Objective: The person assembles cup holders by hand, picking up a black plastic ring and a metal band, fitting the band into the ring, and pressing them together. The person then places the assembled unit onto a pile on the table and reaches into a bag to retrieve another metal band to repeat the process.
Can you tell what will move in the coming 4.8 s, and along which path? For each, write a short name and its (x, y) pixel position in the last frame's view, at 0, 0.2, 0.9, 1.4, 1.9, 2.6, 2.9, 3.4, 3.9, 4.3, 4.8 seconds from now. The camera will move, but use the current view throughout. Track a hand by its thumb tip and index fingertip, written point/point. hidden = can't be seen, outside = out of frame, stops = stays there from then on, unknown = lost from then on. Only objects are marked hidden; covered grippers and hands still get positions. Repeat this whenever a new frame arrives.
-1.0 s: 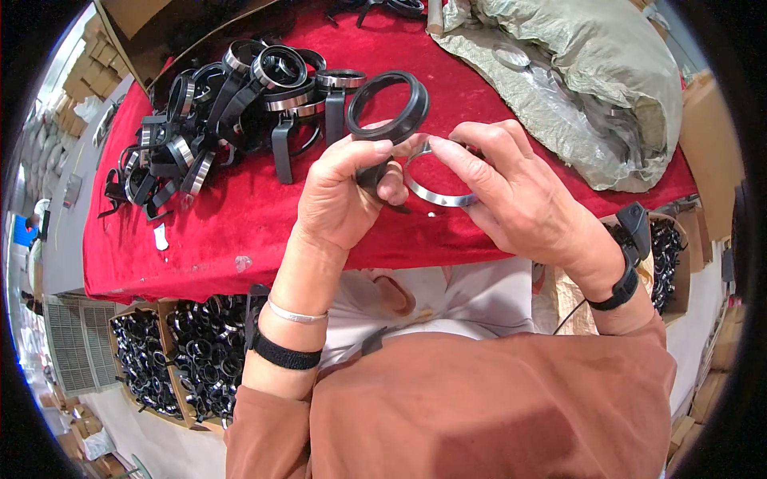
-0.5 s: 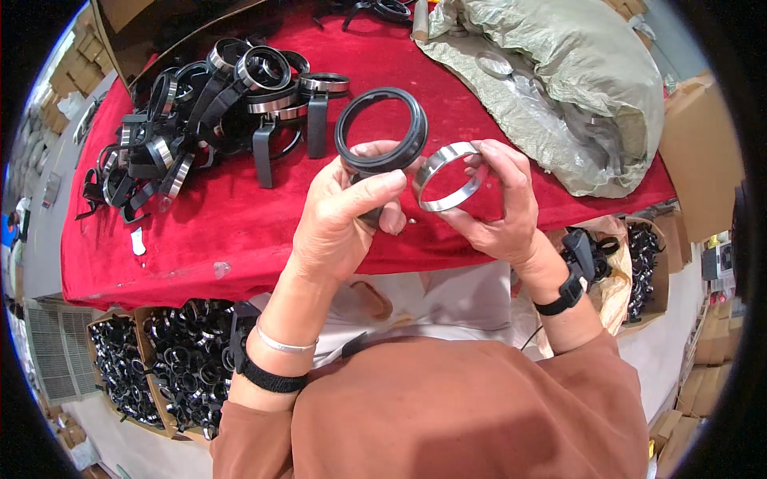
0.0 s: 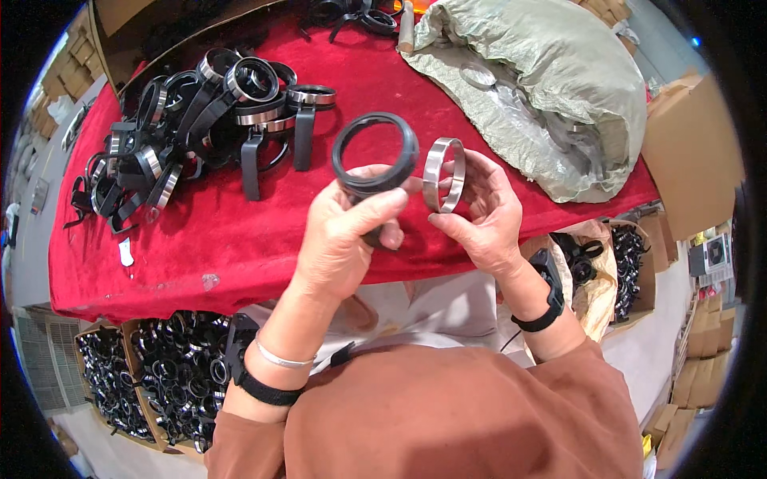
black plastic cup holder ring: (375, 156) (382, 160) (387, 158) (370, 172) (376, 174) (305, 121) (312, 130) (314, 128) (307, 126) stops
shiny metal band: (443, 175) (428, 193) (404, 227) (422, 166) (382, 167) (316, 117) (325, 127) (324, 125) (315, 125) (318, 124) (313, 120)
bunch of black plastic rings: (354, 17) (354, 17) (354, 17) (354, 17) (354, 17) (354, 17) (354, 17) (357, 20) (337, 34) (379, 65) (387, 63)
black plastic cup holder ring: hidden hidden hidden hidden hidden hidden hidden hidden hidden (428, 109) (434, 159)
black plastic cup holder ring: hidden hidden hidden hidden hidden hidden hidden hidden (289, 35) (299, 47) (299, 47)
left hand: (395, 192)/(402, 178) (413, 192)/(410, 193) (411, 190)/(394, 201) (346, 169)/(362, 148) (353, 173)/(352, 139) (325, 158)/(305, 123) (328, 173)/(308, 120) (331, 170)/(307, 133) (328, 167)/(306, 126) (325, 162)/(301, 117) (336, 178)/(315, 121)
right hand: (426, 223)/(460, 151) (416, 239)/(450, 160) (437, 243)/(415, 192) (420, 215)/(438, 131) (384, 211)/(404, 137) (360, 73)/(366, 85) (360, 35)/outside (342, 10)/outside (346, 48)/(350, 39) (376, 87)/(392, 68) (459, 90)/(466, 73)

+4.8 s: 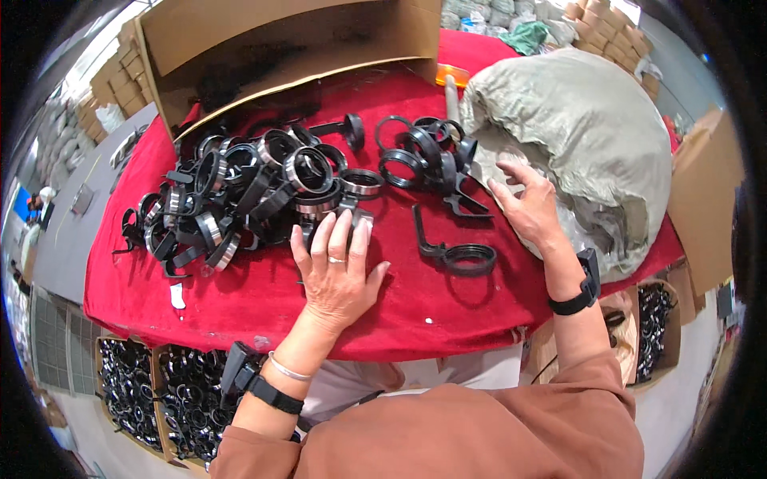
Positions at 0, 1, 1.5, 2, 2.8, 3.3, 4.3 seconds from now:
black plastic cup holder ring: (465, 257) (460, 278) (454, 280) (456, 282) (459, 282) (446, 279) (403, 220)
pale green woven sack: (573, 153) (565, 162) (559, 159) (562, 158) (565, 160) (543, 157) (570, 165)
left hand: (379, 266)/(363, 221) (473, 313)/(489, 300) (473, 309)/(479, 294) (471, 311)/(476, 293) (469, 315)/(476, 292) (470, 312)/(477, 283) (438, 246)/(421, 207)
right hand: (492, 185)/(500, 165) (608, 161)/(625, 156) (599, 183)/(608, 180) (640, 207)/(651, 200) (600, 184)/(601, 172) (567, 160)/(569, 158) (556, 223)/(537, 237)

